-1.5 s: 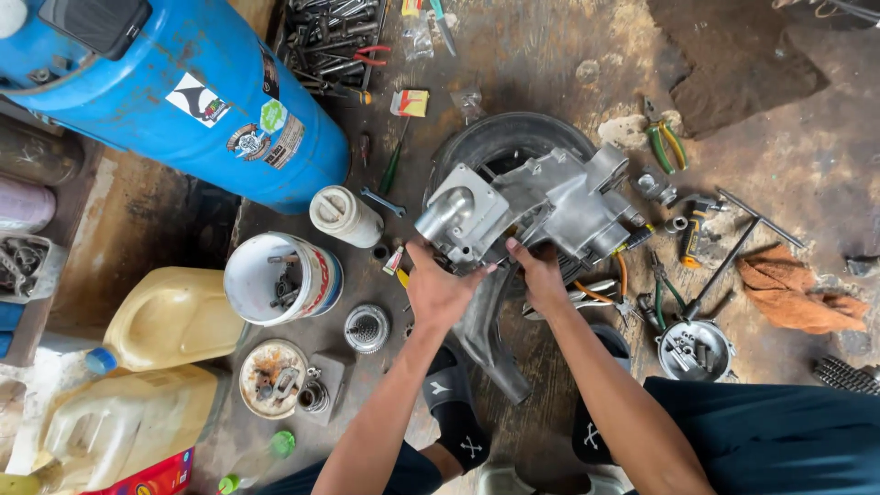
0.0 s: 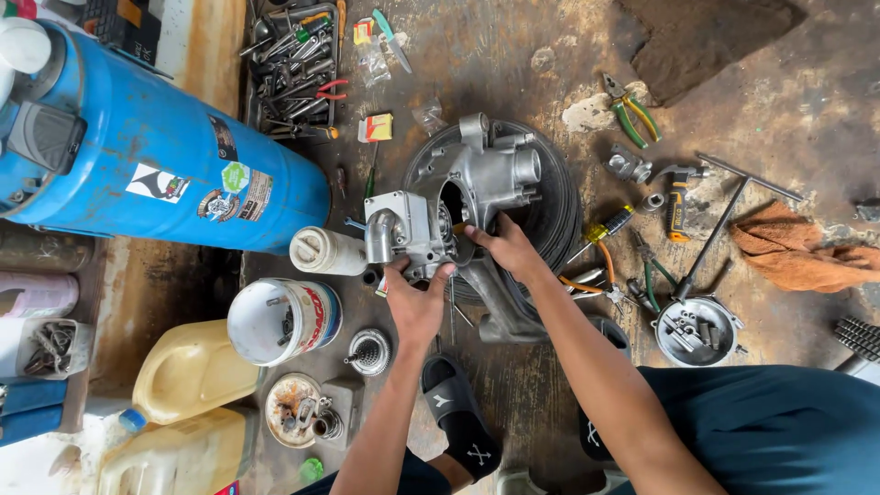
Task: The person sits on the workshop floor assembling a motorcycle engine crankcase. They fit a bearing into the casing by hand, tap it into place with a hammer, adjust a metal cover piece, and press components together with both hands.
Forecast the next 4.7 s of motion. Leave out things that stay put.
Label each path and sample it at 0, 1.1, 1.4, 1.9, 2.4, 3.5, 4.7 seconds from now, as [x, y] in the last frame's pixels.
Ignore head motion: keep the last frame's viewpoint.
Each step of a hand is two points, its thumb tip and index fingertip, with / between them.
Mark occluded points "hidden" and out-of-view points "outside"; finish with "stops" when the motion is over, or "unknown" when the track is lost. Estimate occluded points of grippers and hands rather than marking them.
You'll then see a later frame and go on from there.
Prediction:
silver engine crankcase half: [465, 213] [477, 222] [479, 223] [469, 220] [475, 212] [519, 226] [534, 259]
left hand: [447, 265]/[406, 262] [452, 266]/[424, 256] [460, 274]/[412, 251] [425, 187]/[396, 183] [430, 203]/[409, 206] [400, 389]/[371, 362] [374, 384]/[345, 344]
right hand: [460, 227]/[485, 214] [454, 287]/[467, 274] [451, 303]/[456, 302] [422, 297]/[441, 281] [473, 225]/[438, 252] [503, 266]/[502, 289] [508, 277]/[515, 264]

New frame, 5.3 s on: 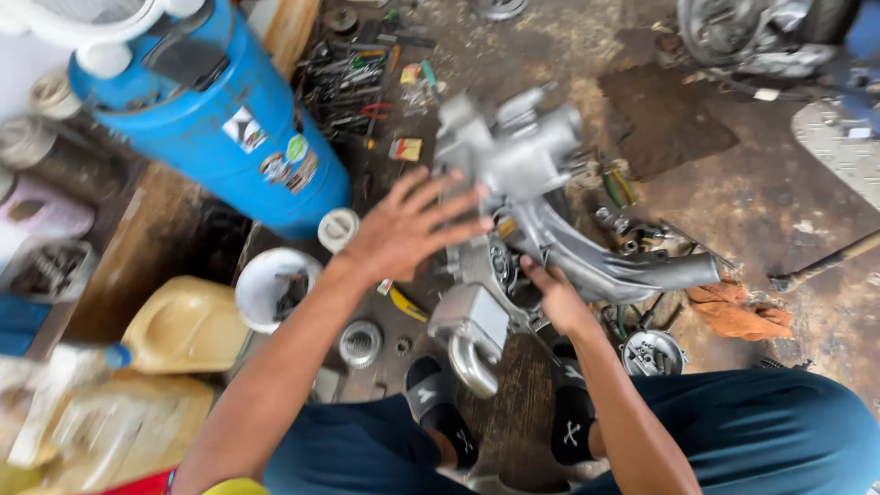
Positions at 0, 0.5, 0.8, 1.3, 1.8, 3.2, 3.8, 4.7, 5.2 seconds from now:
silver engine crankcase half: [516, 234] [529, 213] [525, 216] [512, 231] [516, 241] [496, 235] [494, 235] [485, 183] [515, 209]
left hand: [432, 249]/[486, 210] [496, 211]/[508, 167] [500, 215]/[506, 176] [497, 224]/[495, 190] [498, 226]/[504, 174] [479, 207]/[464, 198] [481, 208]/[468, 195] [460, 161]/[439, 132] [499, 181]/[487, 159]
right hand: [528, 275]/[527, 267] [554, 262]/[547, 281] [557, 245]/[546, 269] [562, 219]/[545, 252] [583, 268]/[591, 237] [574, 218]/[548, 181] [573, 224]/[551, 188] [571, 150]/[547, 111] [588, 173]/[579, 168]

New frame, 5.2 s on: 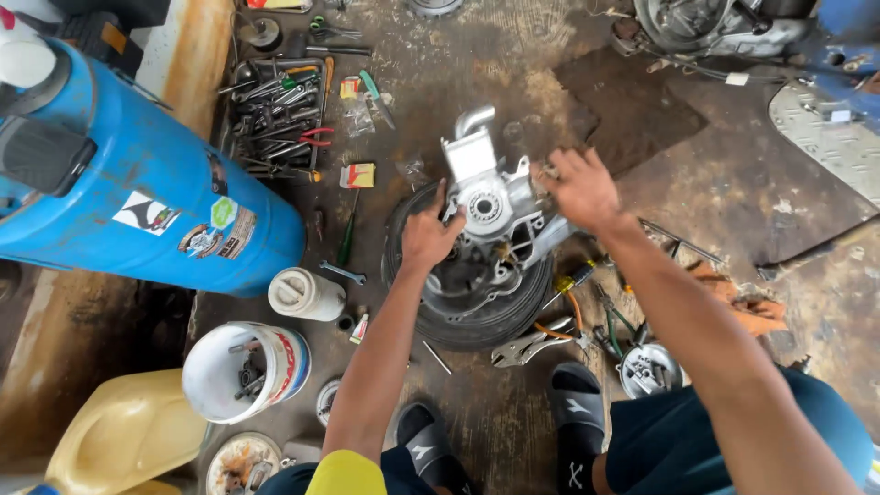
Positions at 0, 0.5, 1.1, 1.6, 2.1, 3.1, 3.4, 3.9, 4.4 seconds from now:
silver engine crankcase half: [484, 231] [483, 221] [484, 219] [485, 228] [488, 232] [493, 263] [486, 277] [485, 278] [458, 266]
left hand: [462, 206]/[445, 179] [468, 200]/[452, 189] [465, 186]/[446, 197] [462, 195]/[443, 206] [460, 284]/[438, 306] [464, 171]/[472, 145] [463, 201]/[475, 181] [460, 208]/[457, 178] [408, 253]/[401, 232]
right hand: [557, 180]/[546, 176] [547, 189]/[531, 165] [545, 193]/[529, 160] [543, 180]/[531, 168] [556, 205]/[547, 176] [463, 349]/[475, 359] [446, 362]/[457, 368] [440, 367]/[447, 365] [460, 395]/[464, 393]

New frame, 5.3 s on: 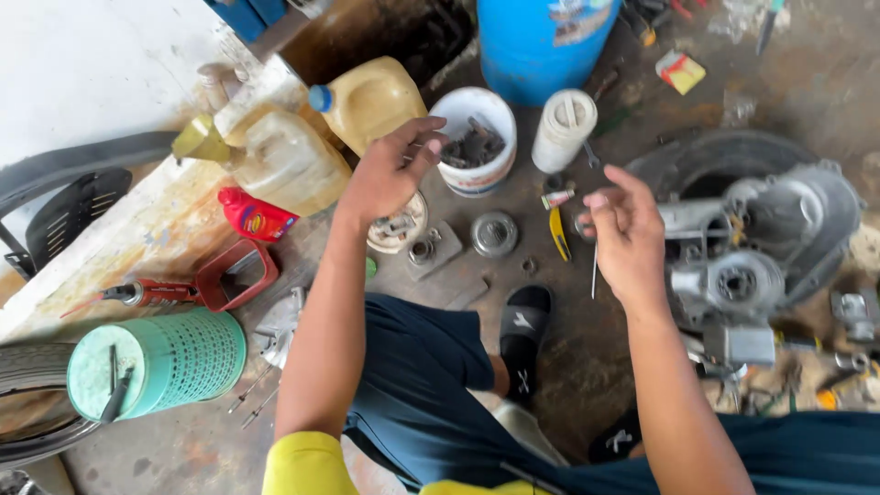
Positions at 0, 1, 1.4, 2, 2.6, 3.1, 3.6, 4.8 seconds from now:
white plastic bucket of small parts: [472, 140] [465, 149] [481, 161] [484, 163] [481, 158] [480, 161] [459, 165] [459, 165]
small thin metal pin: hidden hidden hidden hidden hidden hidden [496, 201] [520, 270]
left hand: [435, 146]/[444, 124] [432, 172]/[416, 157] [445, 184]/[429, 164] [469, 170]/[464, 163] [462, 162]/[463, 170] [461, 165]/[458, 157] [462, 179]/[465, 176] [486, 284]/[484, 273]
right hand: [600, 197]/[608, 172] [490, 171]/[508, 158] [504, 191]/[523, 178] [507, 194]/[526, 179] [509, 181]/[528, 168] [503, 182]/[523, 172] [492, 210]/[502, 194] [526, 276]/[521, 256]

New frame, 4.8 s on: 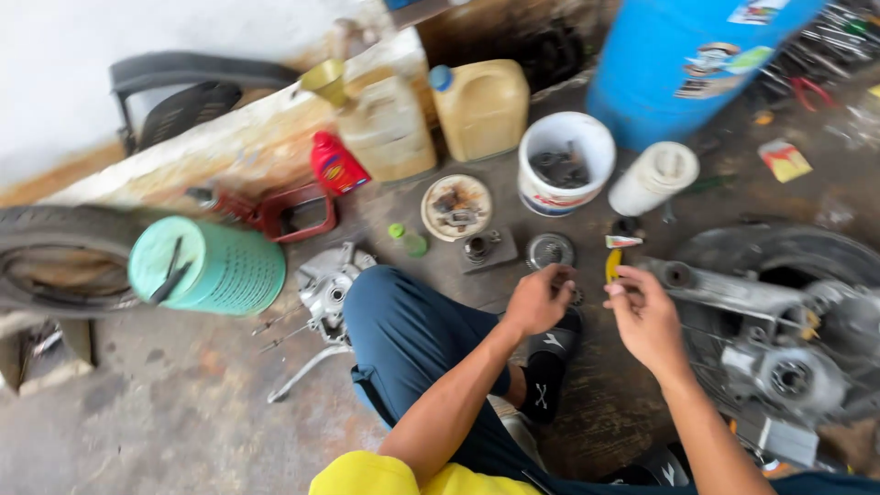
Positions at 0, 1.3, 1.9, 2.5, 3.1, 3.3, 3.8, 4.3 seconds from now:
small thin metal pin: [613, 285] [641, 280] [643, 289] [695, 319] hidden hidden hidden hidden
left hand: [572, 288]/[572, 278] [580, 288]/[584, 282] [622, 307]/[629, 302] [668, 334]/[677, 325] [777, 372]/[797, 384] outside outside outside
right hand: [618, 292]/[618, 273] [633, 279]/[631, 261] [659, 289]/[653, 272] [717, 315]/[712, 298] outside outside outside outside

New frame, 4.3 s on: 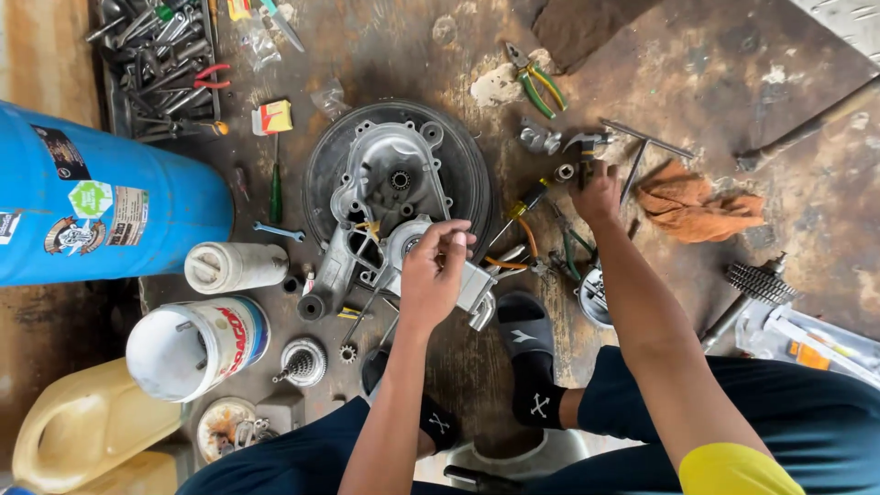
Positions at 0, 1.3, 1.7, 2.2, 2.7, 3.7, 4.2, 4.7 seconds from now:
claw hammer with black and yellow handle: [587, 162] [471, 210] [461, 272] [460, 273] [463, 274] [463, 273] [466, 273] [514, 248]
left hand: [458, 239]/[469, 229] [462, 327]/[464, 311] [437, 330]/[438, 313] [437, 324]/[436, 305] [428, 319]/[428, 301] [424, 316]/[426, 302] [428, 315]/[428, 300] [405, 282]/[404, 267]
right hand: [572, 183]/[594, 166] [461, 234]/[460, 248] [451, 292]/[446, 295] [451, 293]/[445, 292] [453, 293]/[446, 291] [456, 294]/[447, 292] [459, 293]/[450, 290] [504, 264]/[488, 262]

